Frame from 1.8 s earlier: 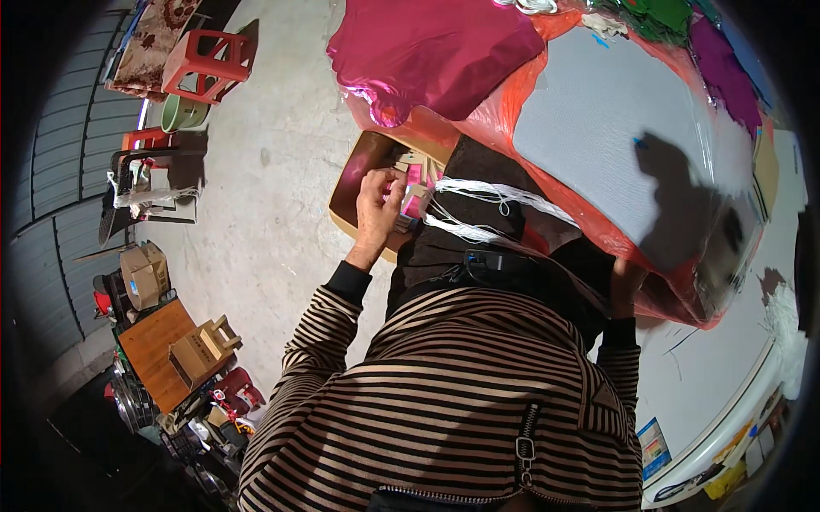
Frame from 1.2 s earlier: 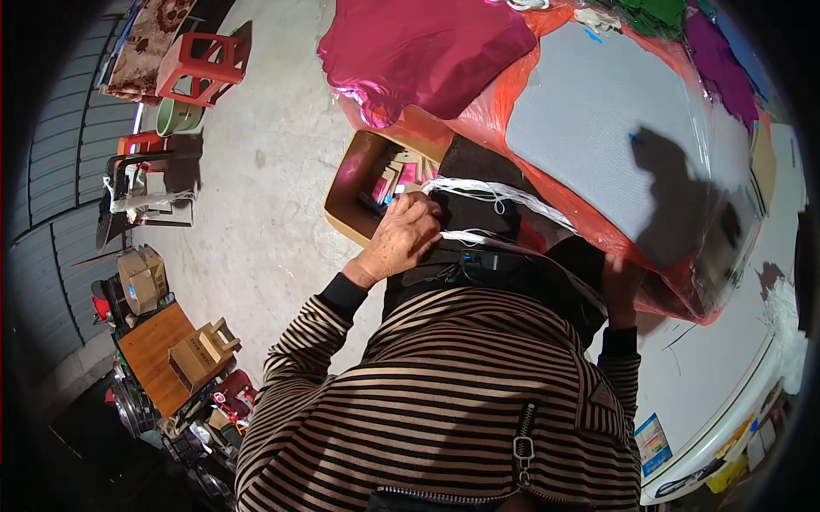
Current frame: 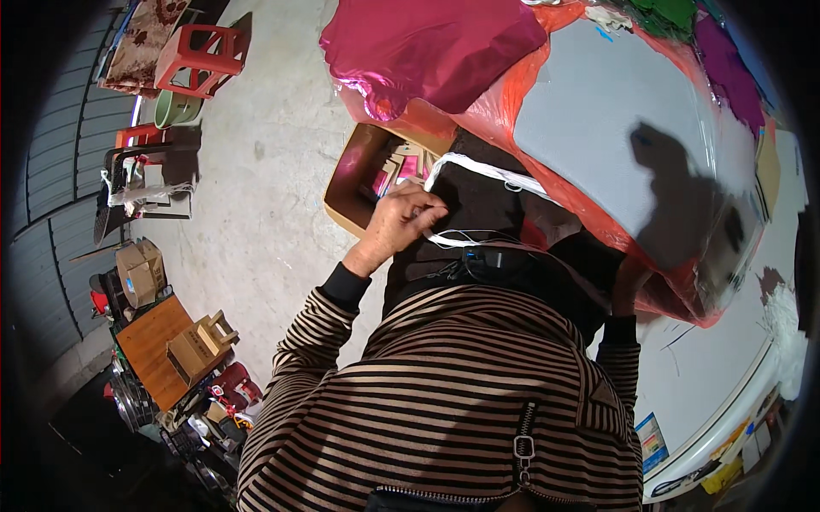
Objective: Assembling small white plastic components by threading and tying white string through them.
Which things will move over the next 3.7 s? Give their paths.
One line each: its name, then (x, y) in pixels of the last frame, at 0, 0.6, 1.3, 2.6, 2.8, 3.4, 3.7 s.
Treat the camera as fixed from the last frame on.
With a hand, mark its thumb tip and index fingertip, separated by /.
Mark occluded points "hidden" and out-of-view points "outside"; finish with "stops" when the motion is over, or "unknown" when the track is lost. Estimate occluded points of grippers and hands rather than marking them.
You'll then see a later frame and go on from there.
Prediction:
long bundle of white strings: (479, 168) (724, 400) stops
single white string: hidden (476, 205) (280, 151) (696, 262) (704, 292) (723, 240) (681, 213)
left hand: (441, 210)/(441, 201) (446, 191)/(445, 194) (213, 138)/(213, 136) (690, 279)/(687, 254) (703, 325)/(707, 307) (698, 238)/(727, 228) (657, 209)/(678, 198)
right hand: (635, 241)/(642, 237) (609, 253)/(623, 237) (610, 256)/(625, 245) (717, 262)/(688, 264) (712, 259)/(687, 250) (722, 289)/(703, 289) (658, 264)/(642, 268)

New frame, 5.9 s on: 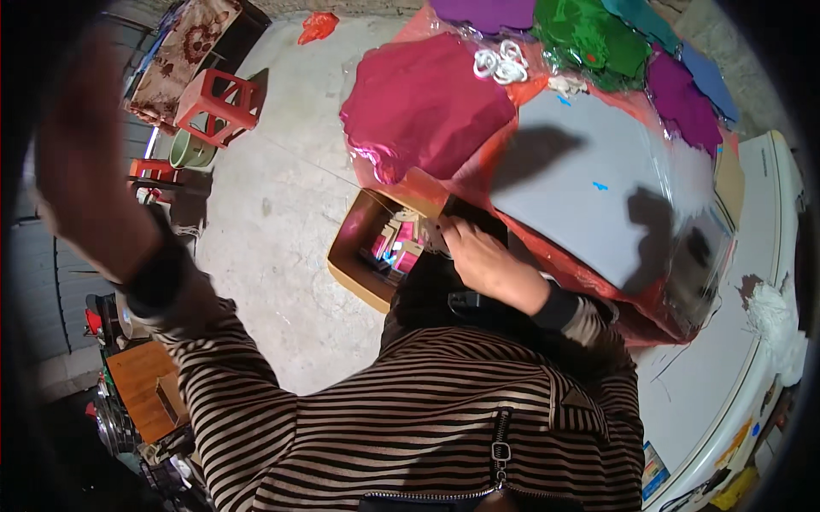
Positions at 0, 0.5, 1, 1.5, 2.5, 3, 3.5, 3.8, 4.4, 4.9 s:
long bundle of white strings: (437, 238) (499, 286) (499, 286) (499, 286) (469, 243) (490, 254) (520, 271) stops
single white string: (301, 160) (623, 187) (590, 242) (547, 204) (346, 155) (431, 257) (268, 183) outside (680, 212) (660, 208)
left hand: (76, 89)/(110, 45) (614, 207)/(628, 190) (574, 236)/(589, 227) (535, 220)/(544, 213) outside unknown
right hand: (461, 252)/(444, 220) (565, 288)/(534, 272) (589, 243)/(591, 235) (532, 244)/(524, 244) (462, 240)/(458, 248) (448, 256)/(450, 256) (366, 223)/(349, 222) (569, 240)/(550, 221) (704, 252)/(676, 223) (629, 230)/(628, 226)

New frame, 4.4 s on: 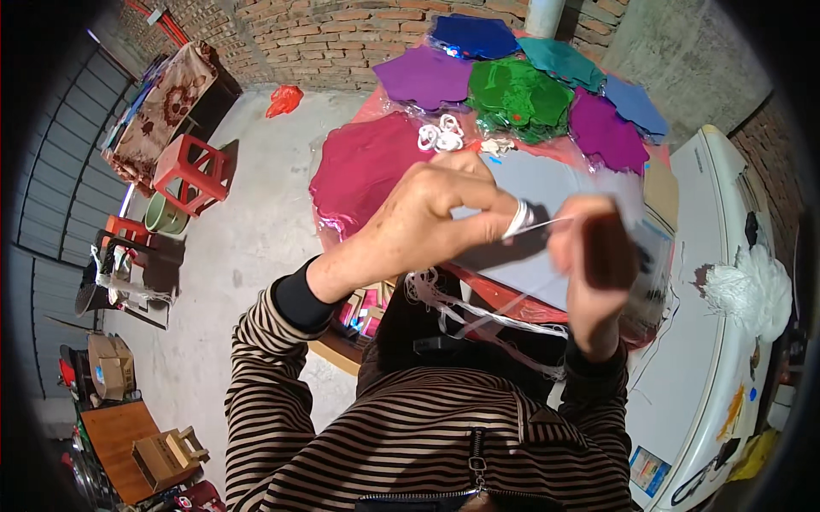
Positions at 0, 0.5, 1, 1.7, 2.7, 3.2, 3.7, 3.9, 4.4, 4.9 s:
long bundle of white strings: (459, 305) (459, 305) (459, 305) (459, 305) (416, 276) (431, 284) (411, 276) (415, 286) (475, 280) (475, 280)
single white string: (519, 219) (515, 222) (500, 230) (493, 221) (409, 214) (228, 178) (255, 193) (277, 194) (476, 216) (503, 234)
left hand: (507, 224)/(514, 208) (504, 234)/(511, 221) (488, 234)/(492, 222) (479, 231)/(485, 221) (401, 216)/(416, 208) (230, 191)/(241, 163) (244, 211)/(259, 176) (266, 212)/(285, 179) (460, 219)/(477, 210) (487, 242)/(497, 233)
right hand: (538, 236)/(525, 228) (496, 242)/(494, 240) (490, 249)/(488, 233) (476, 246)/(471, 248) (424, 279)/(420, 280) (446, 303)/(442, 297) (411, 311)/(403, 302) (395, 329)/(386, 324) (495, 232)/(479, 230) (476, 261)/(473, 256)

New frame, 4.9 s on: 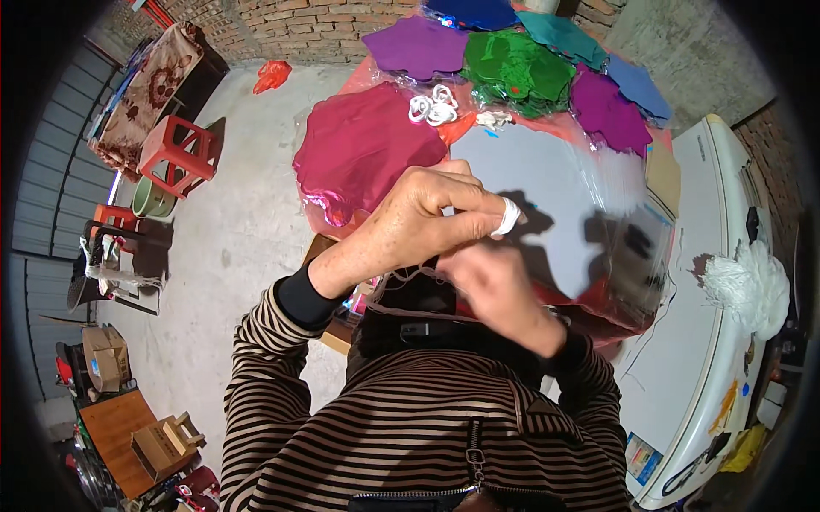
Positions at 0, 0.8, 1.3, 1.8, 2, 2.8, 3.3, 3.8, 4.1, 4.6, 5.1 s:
long bundle of white strings: (416, 273) (416, 273) (416, 273) (416, 273) (416, 273) (416, 273) (416, 273) (410, 268) (384, 289) (376, 253) (376, 253)
single white string: (507, 216) (496, 209) (501, 229) (503, 230) (505, 224) (502, 224) (425, 129) hidden hidden hidden hidden
left hand: (489, 226)/(501, 215) (495, 213)/(508, 215) (498, 221)/(506, 236) (502, 219)/(505, 237) (503, 218)/(508, 235) (479, 250)/(502, 237) (428, 142)/(435, 126) (375, 306)/(370, 298) (340, 289)/(335, 285) (344, 273)/(344, 271) (361, 266)/(359, 263)
right hand: (475, 247)/(472, 240) (499, 231)/(490, 218) (519, 222)/(512, 211) (516, 229)/(509, 219) (506, 233)/(500, 221) (515, 216)/(513, 228) (502, 290)/(496, 289) (521, 309)/(522, 292) (521, 309)/(525, 294) (547, 310)/(549, 308) (567, 338)/(564, 339)

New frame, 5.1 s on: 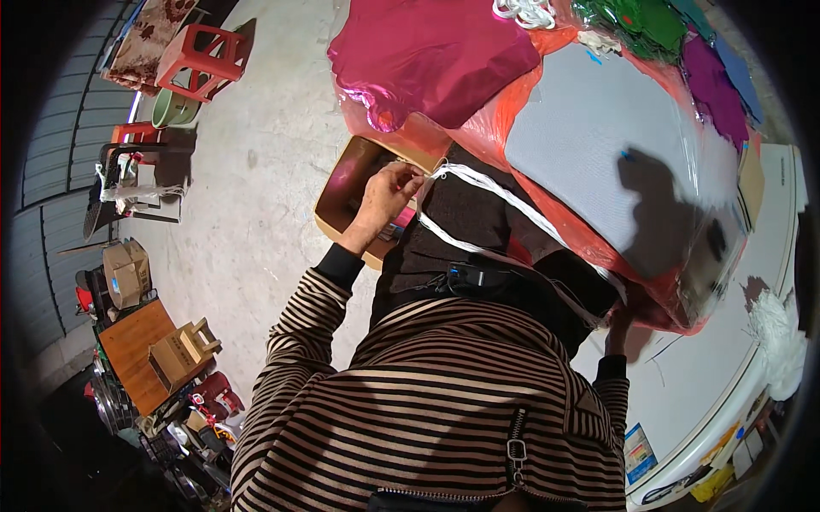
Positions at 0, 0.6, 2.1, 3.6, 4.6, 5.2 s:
single white string: (430, 177) (429, 154) (296, 155) (740, 240) (717, 197) (649, 178)
left hand: (417, 180)/(414, 175) (415, 148)/(420, 155) (134, 102)/(142, 90) (728, 239)/(740, 233) (709, 199)/(717, 186) (650, 177)/(654, 167)
right hand: (615, 307)/(613, 308) (609, 283)/(619, 272) (595, 281)/(607, 265) (732, 294)/(729, 277) (712, 231)/(696, 231) (642, 185)/(626, 187)

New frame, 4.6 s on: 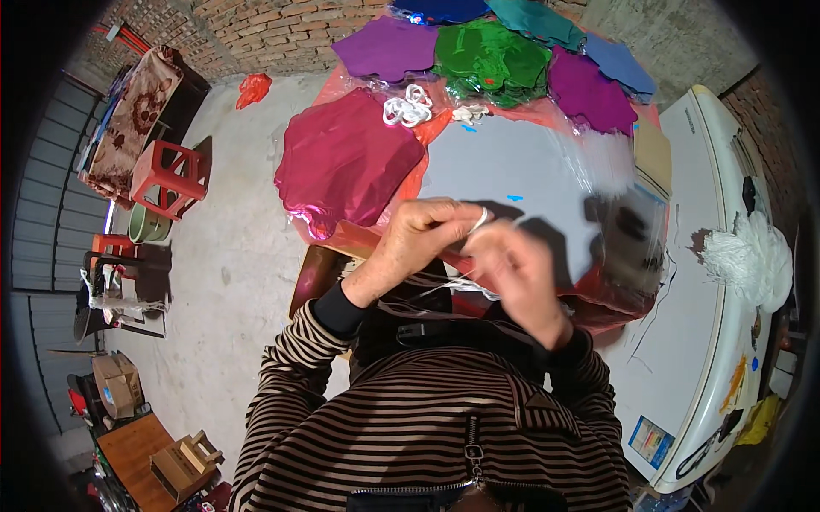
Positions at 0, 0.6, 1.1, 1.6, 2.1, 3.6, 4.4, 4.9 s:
single white string: (480, 220) (448, 231) (430, 251) (428, 245) (446, 244) (449, 221) (463, 249) (454, 232)
left hand: (471, 226)/(483, 213) (441, 232)/(449, 223) (425, 250)/(430, 245) (423, 238)/(429, 232) (440, 247)/(448, 239) (445, 222)/(451, 211) (453, 243)/(460, 234) (450, 237)/(456, 228)
right hand: (481, 243)/(470, 249) (446, 238)/(439, 244) (439, 253)/(438, 256) (433, 257)/(432, 257) (446, 251)/(444, 252) (463, 247)/(457, 249) (466, 242)/(462, 243) (451, 265)/(447, 265)

